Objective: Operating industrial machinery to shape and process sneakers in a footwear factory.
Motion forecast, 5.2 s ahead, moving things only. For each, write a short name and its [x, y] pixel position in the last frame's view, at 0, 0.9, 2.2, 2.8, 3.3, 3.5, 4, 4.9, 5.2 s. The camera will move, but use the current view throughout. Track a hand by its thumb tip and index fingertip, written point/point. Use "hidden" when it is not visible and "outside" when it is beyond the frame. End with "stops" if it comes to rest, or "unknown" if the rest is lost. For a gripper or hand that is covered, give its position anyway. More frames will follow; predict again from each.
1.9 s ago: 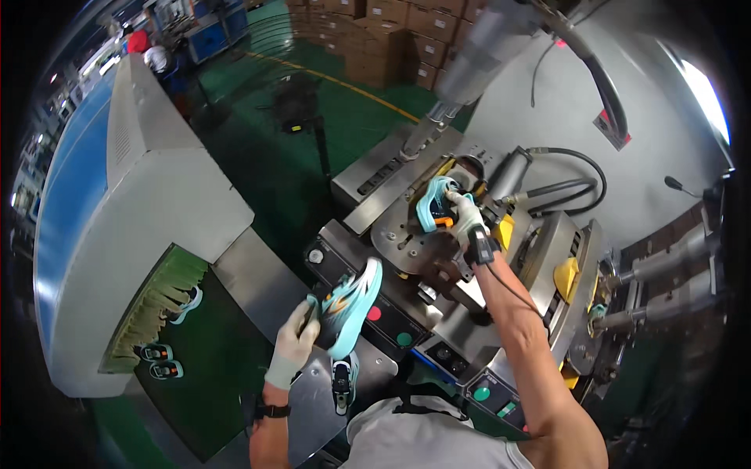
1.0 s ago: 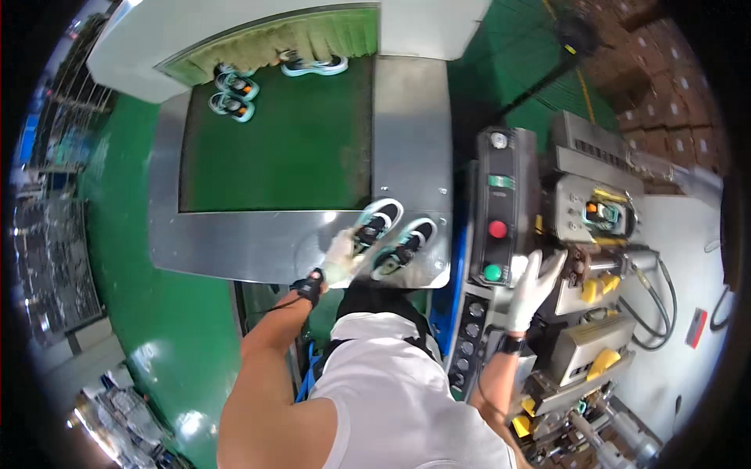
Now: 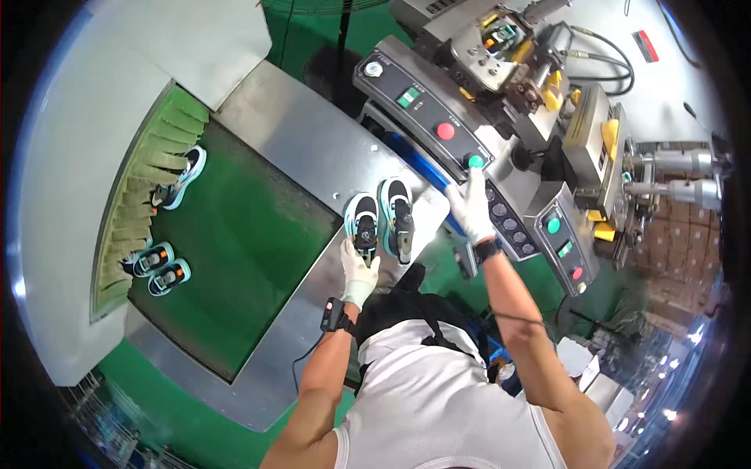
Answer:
black and turquoise sneaker: [398, 218] [527, 353] hidden hidden hidden hidden [538, 439] stops
black and turquoise sneaker: [363, 227] [540, 338] hidden hidden hidden [567, 401] stops
black and turquoise sneaker: [628, 179] [628, 179] [628, 179] [628, 179] [628, 179] [628, 179] [595, 183] [510, 241] [404, 233]
black and turquoise sneaker: [169, 277] [169, 277] [169, 277] [171, 283] [377, 254] [500, 267] [587, 312] [594, 173] [583, 175]
left hand: [375, 258]/[350, 235] [509, 332]/[507, 318] [284, 238]/[279, 232] [172, 280]/[164, 278] [399, 268]/[399, 252] [533, 258]/[544, 234] [591, 193]/[585, 171] [481, 244]/[470, 230] [382, 250]/[365, 235]
right hand: [449, 188]/[474, 163] [513, 360]/[511, 354] [474, 273]/[463, 272] [442, 258]/[437, 259] [396, 282]/[405, 245] [493, 271]/[486, 260] [567, 330]/[558, 311] [582, 160]/[580, 163] [584, 158]/[586, 161]

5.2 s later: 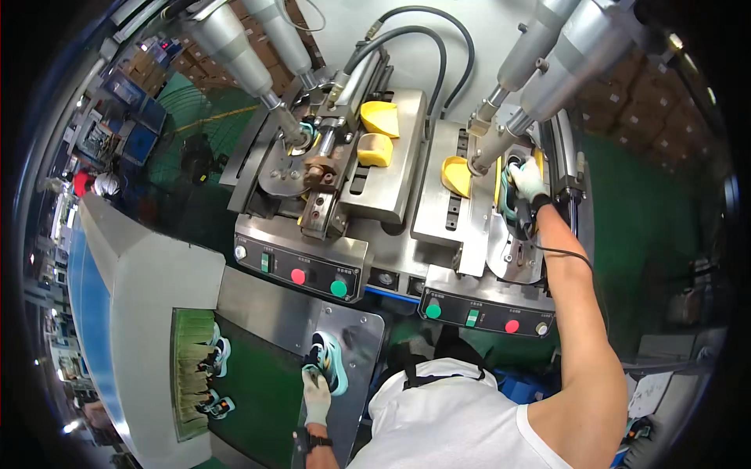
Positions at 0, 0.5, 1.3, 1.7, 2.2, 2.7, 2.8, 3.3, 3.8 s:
black and turquoise sneaker: [303, 137] [303, 137] [303, 137] [303, 137] [303, 137] [303, 137] [303, 137] [303, 137] [323, 151]
black and turquoise sneaker: [327, 362] [333, 348] [330, 354] [330, 354] [330, 354] [337, 348] [332, 349] stops
black and turquoise sneaker: [219, 358] [219, 358] [219, 358] [219, 358] [219, 358] [253, 367] [268, 375] [333, 378] [445, 282]
left hand: [321, 377]/[310, 369] [343, 362]/[325, 356] [434, 395]/[425, 374] [365, 391]/[357, 380] [236, 364]/[225, 358] [261, 372]/[251, 369] [273, 378]/[265, 376] [301, 381]/[297, 354] [316, 180]/[308, 165]
right hand: [509, 164]/[519, 162] [431, 303]/[445, 271] [389, 350]/[390, 336] [415, 342]/[420, 332] [381, 367]/[386, 357] [356, 349]/[358, 325] [355, 353]/[351, 327] [361, 354]/[348, 356] [462, 330]/[458, 288]

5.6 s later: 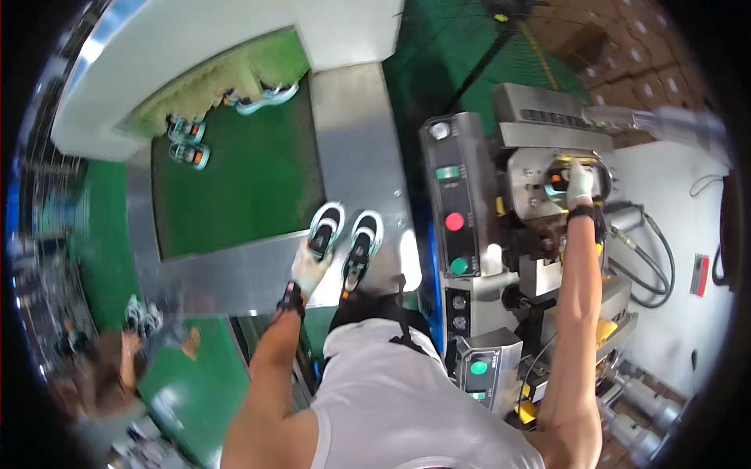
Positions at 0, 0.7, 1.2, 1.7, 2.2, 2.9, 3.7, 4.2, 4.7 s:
black and turquoise sneaker: [325, 231] [321, 243] [376, 302] outside outside stops
black and turquoise sneaker: [361, 249] [364, 253] [388, 329] outside hidden hidden hidden outside outside
black and turquoise sneaker: [580, 377] [580, 377] [580, 377] [580, 377] [580, 377] [580, 377] [580, 377] [580, 377] [563, 318]
black and turquoise sneaker: [573, 182] [581, 167] stops
black and turquoise sneaker: [189, 154] [189, 154] [189, 154] [189, 154] [189, 154] [189, 154] [266, 241] [455, 410] [462, 441]
left hand: [328, 255]/[312, 241] [341, 267]/[330, 241] [350, 317]/[360, 291] outside outside [230, 202]/[214, 190] [278, 245]/[278, 238] [498, 393]/[528, 385] [547, 320]/[560, 310]
right hand: [563, 158]/[559, 163] [371, 269]/[393, 255] [374, 342]/[375, 340] outside outside [389, 360]/[399, 356] [302, 303]/[333, 275] [437, 423]/[439, 409] [441, 451]/[449, 440]

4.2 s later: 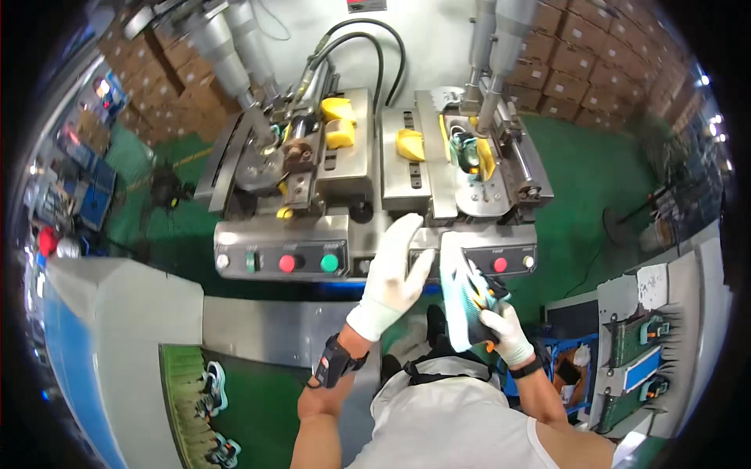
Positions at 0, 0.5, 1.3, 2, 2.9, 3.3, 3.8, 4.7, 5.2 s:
black and turquoise sneaker: [466, 150] [439, 146] [365, 340] [325, 351] stops
black and turquoise sneaker: [273, 148] [273, 148] [273, 148] [273, 148] [273, 148] [273, 148] [273, 148] [273, 148] [286, 157]
black and turquoise sneaker: [469, 293] [535, 275] [463, 157] [480, 129] stops
black and turquoise sneaker: [215, 388] [215, 388] [215, 388] [215, 388] [285, 396] [338, 336] [405, 226] [395, 227] [410, 224]
left hand: [426, 253]/[416, 220] [438, 165]/[428, 151] [345, 369]/[335, 359] [354, 360]/[337, 352] [285, 398]/[277, 401] [318, 331]/[308, 302] [276, 222]/[260, 206] [261, 195]/[245, 184] [283, 165]/[271, 161]
right hand: [482, 313]/[472, 308] [546, 299]/[540, 285] [451, 152]/[458, 150] [422, 271]/[423, 233] [401, 354]/[404, 331] [364, 327]/[341, 328] [439, 243]/[412, 227] [418, 241]/[405, 223] [435, 247]/[429, 217]

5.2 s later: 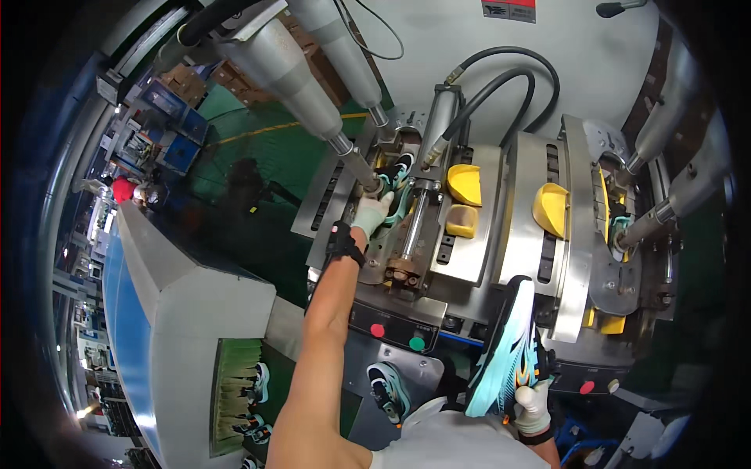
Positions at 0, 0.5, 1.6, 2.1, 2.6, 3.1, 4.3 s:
black and turquoise sneaker: [388, 392] [388, 392] [388, 392] [388, 381] [418, 397] outside hidden
black and turquoise sneaker: [395, 185] [350, 261] [355, 400] [377, 386] [393, 387] outside hidden
black and turquoise sneaker: [507, 348] [427, 281] [382, 189] stops
left hand: [391, 193]/[378, 183] [334, 269]/[337, 259] [381, 406]/[361, 399] [406, 395]/[381, 387] [405, 410]/[400, 393] outside/[559, 468] [321, 443]/[320, 439]
right hand: [516, 394]/[529, 340] [451, 290]/[447, 268] [371, 299]/[370, 262] [403, 397]/[404, 372] [430, 409]/[433, 400] outside unknown

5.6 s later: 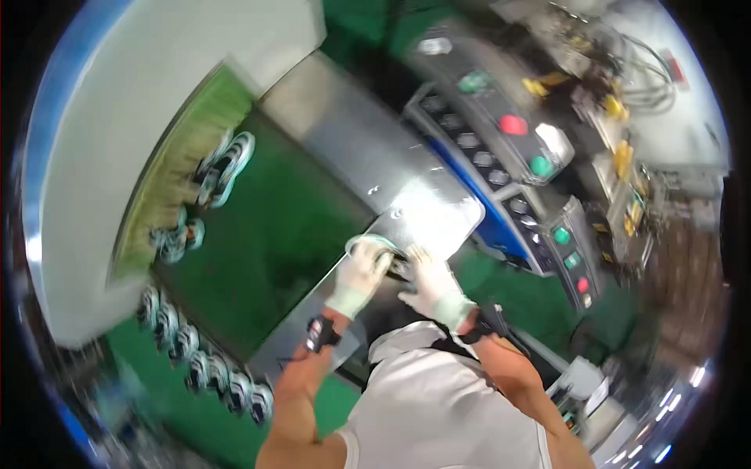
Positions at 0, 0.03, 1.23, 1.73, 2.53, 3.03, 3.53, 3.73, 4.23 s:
black and turquoise sneaker: hidden hidden [632, 214] [495, 255] [438, 223] stops
black and turquoise sneaker: [378, 256] [403, 256] [623, 299] [612, 196] hidden hidden hidden [655, 201] [655, 201]
black and turquoise sneaker: [228, 169] [228, 169] [228, 169] [228, 169] [228, 169] [236, 170] [410, 232] [499, 251] [631, 232]
left hand: [377, 250]/[373, 242] [407, 255]/[404, 246] [622, 201]/[617, 188] [462, 263]/[453, 243] [411, 230]/[400, 212] [247, 178]/[233, 168] [396, 242]/[382, 223] [491, 246]/[499, 217] [556, 171]/[553, 151]
right hand: [417, 287]/[428, 245] [424, 284]/[436, 247] [615, 315]/[613, 305] [601, 183]/[608, 193] [538, 248]/[560, 230] [513, 311]/[520, 305] [481, 261]/[476, 253] [519, 259]/[490, 243] [634, 270]/[617, 223]

